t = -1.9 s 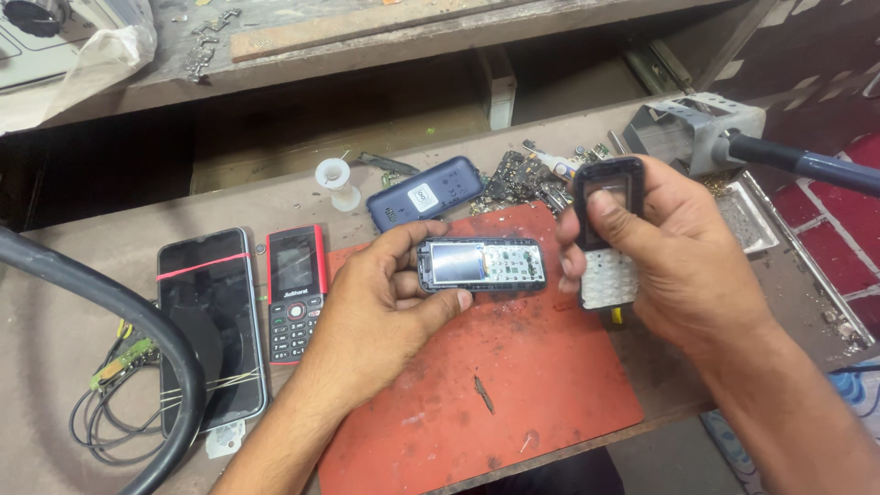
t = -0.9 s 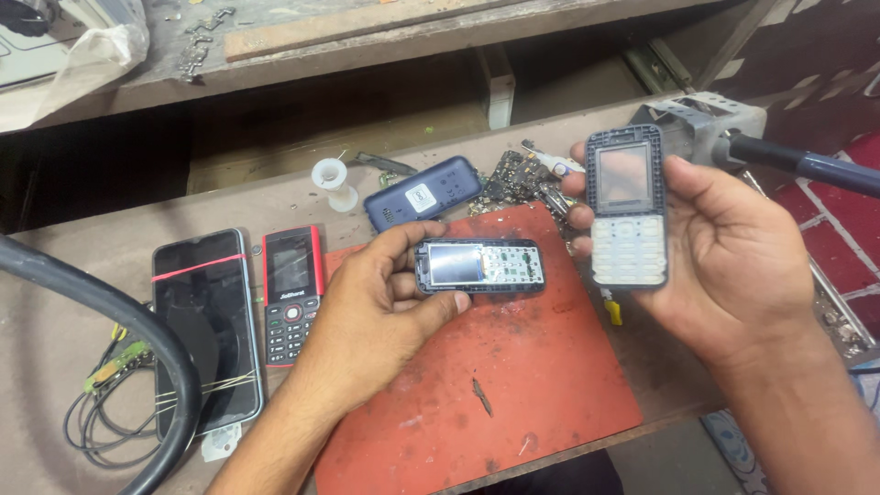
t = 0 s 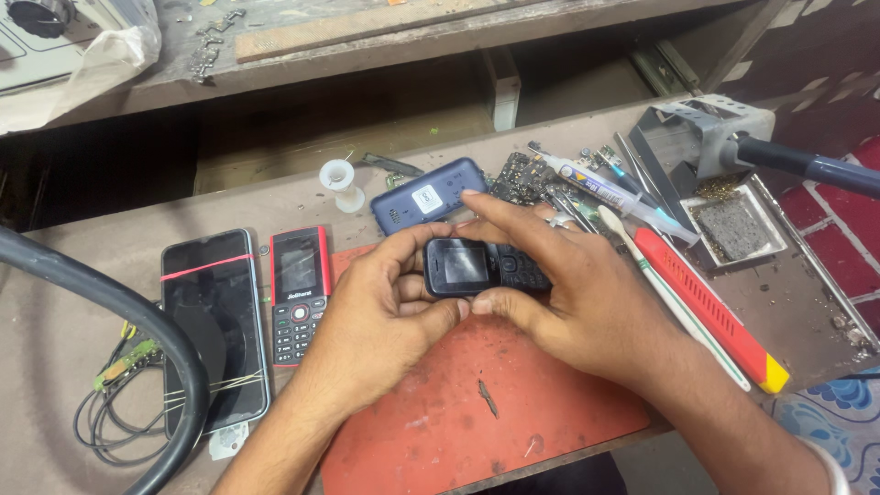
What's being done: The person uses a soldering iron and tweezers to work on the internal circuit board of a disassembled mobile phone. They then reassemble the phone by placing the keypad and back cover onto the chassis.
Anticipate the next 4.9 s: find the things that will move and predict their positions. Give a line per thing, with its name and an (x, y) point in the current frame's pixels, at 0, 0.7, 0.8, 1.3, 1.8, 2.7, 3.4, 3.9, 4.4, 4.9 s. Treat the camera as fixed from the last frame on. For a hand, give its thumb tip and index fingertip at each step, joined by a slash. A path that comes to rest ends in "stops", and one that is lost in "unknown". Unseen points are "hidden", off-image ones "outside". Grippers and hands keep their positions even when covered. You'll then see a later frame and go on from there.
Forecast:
feature phone chassis: (481, 274) (494, 258) (492, 252) (494, 261) (486, 273) (489, 259) (492, 243) (490, 255) (494, 237) (506, 244)
black phone front housing with keypad: (484, 265) (494, 265) (491, 261) (494, 267) (487, 277) (490, 263) (492, 247) (491, 257) (494, 232) hidden
left hand: (461, 308)/(457, 237) (446, 279)/(459, 241) (445, 277)/(455, 244) (466, 285)/(469, 249) (461, 284)/(460, 268) (464, 276)/(468, 244) (473, 256)/(476, 231) (474, 264)/(476, 247) (462, 256)/(445, 215) (490, 278)/(471, 207)
right hand: (475, 309)/(466, 191) (521, 281)/(524, 184) (540, 258)/(528, 202) (551, 267)/(541, 239) (543, 282)/(532, 267) (538, 269)/(533, 236) (518, 256)/(510, 222) (528, 258)/(520, 244) (553, 238)/(553, 217) (566, 228)/(553, 195)

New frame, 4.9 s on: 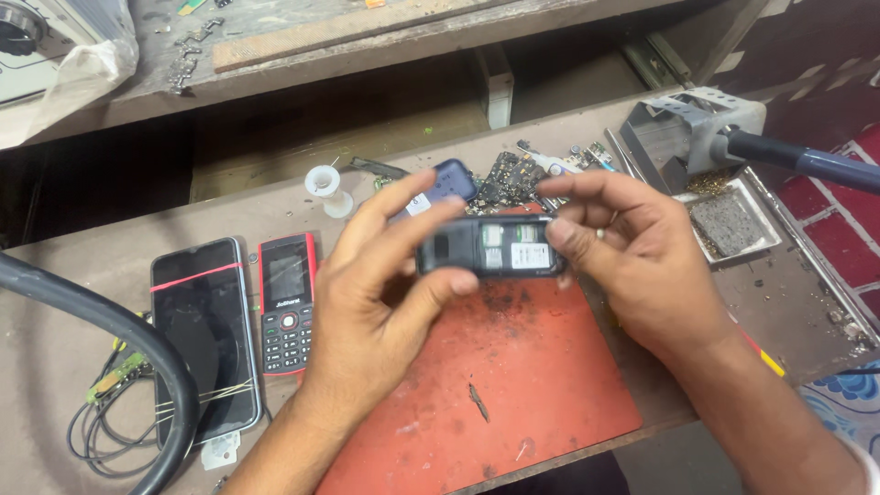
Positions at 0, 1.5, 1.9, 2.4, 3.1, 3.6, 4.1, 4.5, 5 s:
feature phone chassis: (491, 246) (466, 264) (466, 266) stops
black and teal precision screwdriver: (604, 161) (604, 161) (611, 158) (562, 133) (579, 212) (701, 148) (674, 201) (669, 204) (701, 194)
left hand: (473, 281)/(453, 211) (465, 309)/(454, 241) (469, 310)/(454, 239) (451, 275)/(452, 222) (488, 205)/(493, 205) (591, 142)/(619, 115) (437, 197)/(451, 195) (455, 219)/(453, 206) (446, 173)/(430, 166)
right hand: (551, 228)/(537, 196) (628, 174)/(625, 164) (620, 182)/(611, 148) (597, 145)/(583, 128) (578, 227)/(564, 204) (661, 178)/(649, 162) (584, 227)/(579, 205) (588, 229)/(585, 203) (612, 212)/(606, 189)

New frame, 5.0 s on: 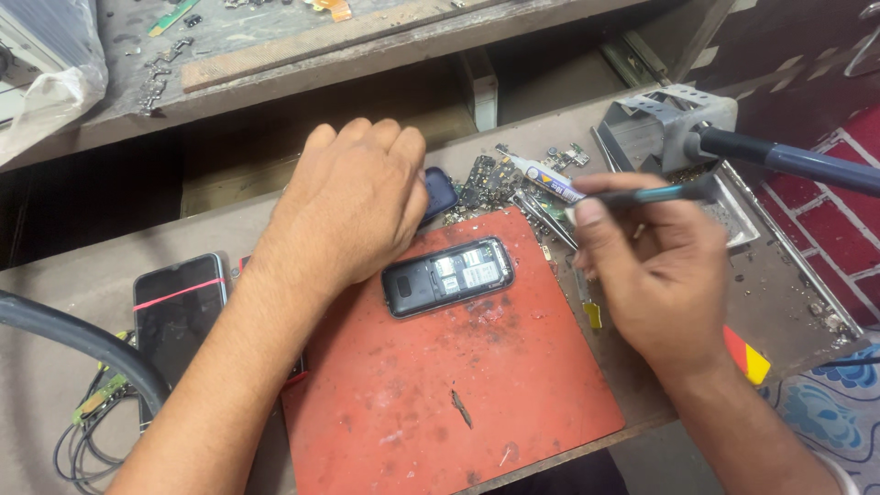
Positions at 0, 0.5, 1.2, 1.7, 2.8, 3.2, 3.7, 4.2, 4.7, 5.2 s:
feature phone chassis: (447, 276) (447, 276) (447, 276) (447, 276) (447, 276) (447, 276) (465, 270) stops
black and teal precision screwdriver: (639, 197) (716, 175) (685, 172) (628, 182) (591, 205) (595, 202) (591, 200) (570, 217) (557, 224) (545, 244)
left hand: (417, 178)/(401, 172) (416, 185)/(407, 179) (457, 250)/(450, 243) (468, 261)/(489, 240) (498, 274)/(475, 243) (502, 276)/(477, 228) (462, 292)/(463, 230) (478, 300)/(471, 241) stops
right hand: (585, 210)/(579, 186) (660, 177)/(644, 170) (640, 178)/(684, 130) (593, 205)/(691, 97) (552, 244)/(633, 123) (550, 246)/(645, 123) (550, 240)/(645, 115) (538, 258)/(615, 126) (524, 269)/(583, 142) (520, 275)/(564, 179)

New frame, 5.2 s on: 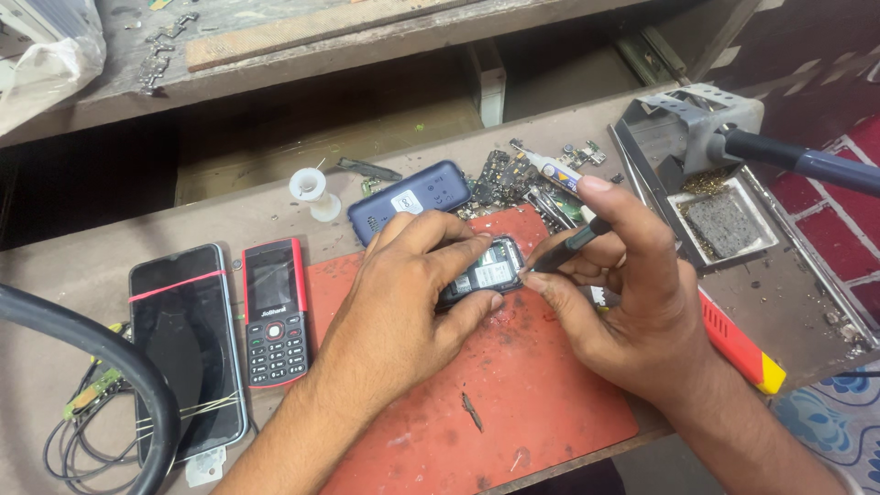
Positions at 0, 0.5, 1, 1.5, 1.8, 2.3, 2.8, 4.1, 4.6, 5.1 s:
feature phone chassis: (480, 272) (480, 273) (481, 274) (484, 273) (484, 273) (484, 273) (485, 273) (470, 277) (463, 276) (462, 277)
black and teal precision screwdriver: (567, 247) (555, 255) (557, 237) (551, 251) (549, 250) (556, 244) (560, 246) (556, 247) (548, 250) (547, 249)
left hand: (490, 304)/(488, 246) (491, 303)/(489, 244) (491, 302)/(490, 246) (493, 305)/(491, 246) (491, 304)/(490, 246) (494, 305)/(493, 246) (494, 305)/(493, 246) (455, 315)/(453, 245) (440, 321)/(443, 251) (445, 319)/(445, 250)
right hand: (536, 277)/(591, 182) (533, 281)/(575, 188) (536, 263)/(570, 187) (574, 234)/(587, 203) (576, 247)/(584, 212) (558, 245)/(572, 196) (551, 252)/(575, 211) (560, 240)/(577, 195) (562, 254)/(572, 214) (566, 255)/(578, 209)

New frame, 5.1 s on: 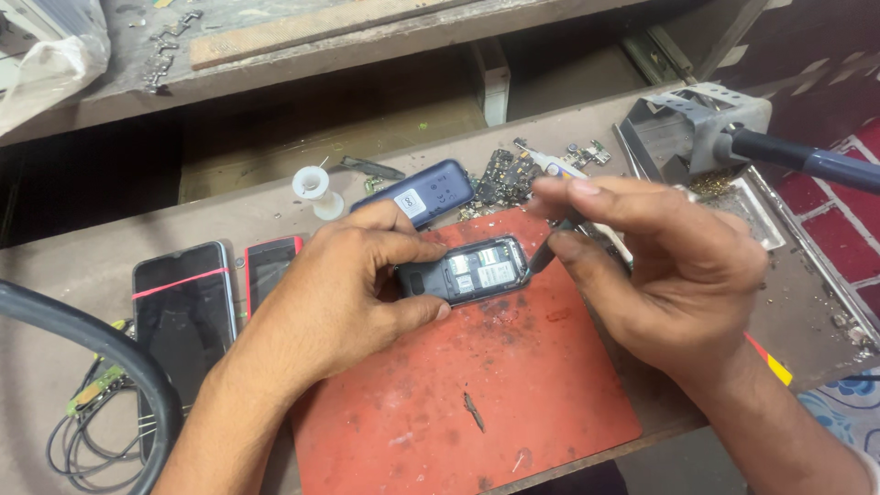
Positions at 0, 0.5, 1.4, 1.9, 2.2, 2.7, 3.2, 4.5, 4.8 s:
black and teal precision screwdriver: (550, 245) (550, 250) (557, 236) (558, 234) (556, 240) (562, 233) (566, 233) (605, 202) (610, 201)
left hand: (446, 316)/(446, 246) (442, 320)/(447, 243) (445, 318)/(450, 244) (442, 316)/(445, 244) (443, 316)/(446, 245) (446, 315)/(447, 247) (443, 320)/(449, 246) (433, 196)/(436, 196) (432, 199)/(436, 195)
right hand: (569, 250)/(582, 204) (560, 246)/(574, 209) (543, 240)/(564, 199) (549, 244)/(567, 201) (560, 249)/(569, 205) (551, 254)/(574, 199) (550, 245)/(580, 195) (576, 232)/(672, 135) (581, 230)/(677, 132)

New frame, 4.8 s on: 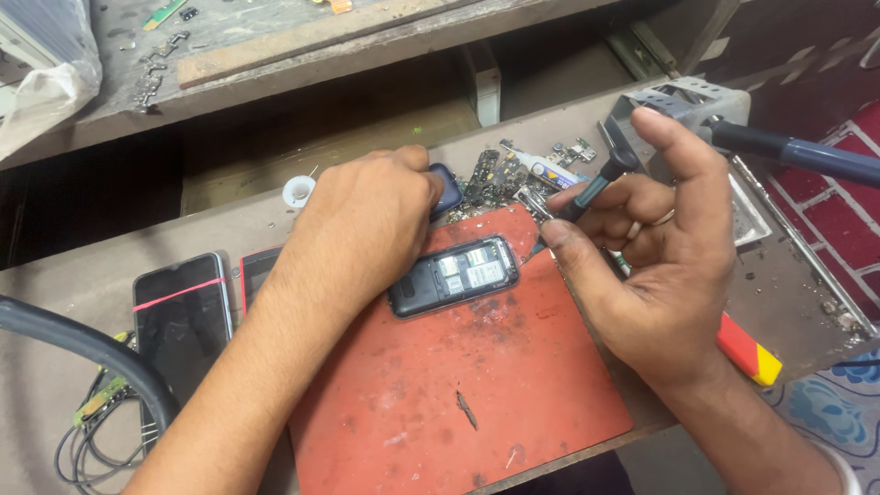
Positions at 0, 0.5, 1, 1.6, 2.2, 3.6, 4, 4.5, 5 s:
feature phone chassis: (452, 275) (452, 275) (452, 275) (452, 275) (452, 275) (475, 273) stops
black and teal precision screwdriver: (583, 199) (584, 200) (594, 193) (595, 198) (593, 200) (583, 182) (574, 186) (568, 189) (541, 212)
left hand: (415, 205)/(419, 200) (416, 179)/(397, 179) (461, 244)/(459, 235) (484, 267)/(485, 257) (488, 269)/(485, 257) (478, 311)/(473, 238) stops
right hand: (558, 229)/(641, 130) (561, 225)/(641, 128) (575, 212)/(636, 153) (568, 218)/(641, 118) (559, 223)/(636, 126) (557, 207)/(645, 116) (549, 213)/(619, 136) (536, 222)/(601, 141) (521, 237)/(564, 169)

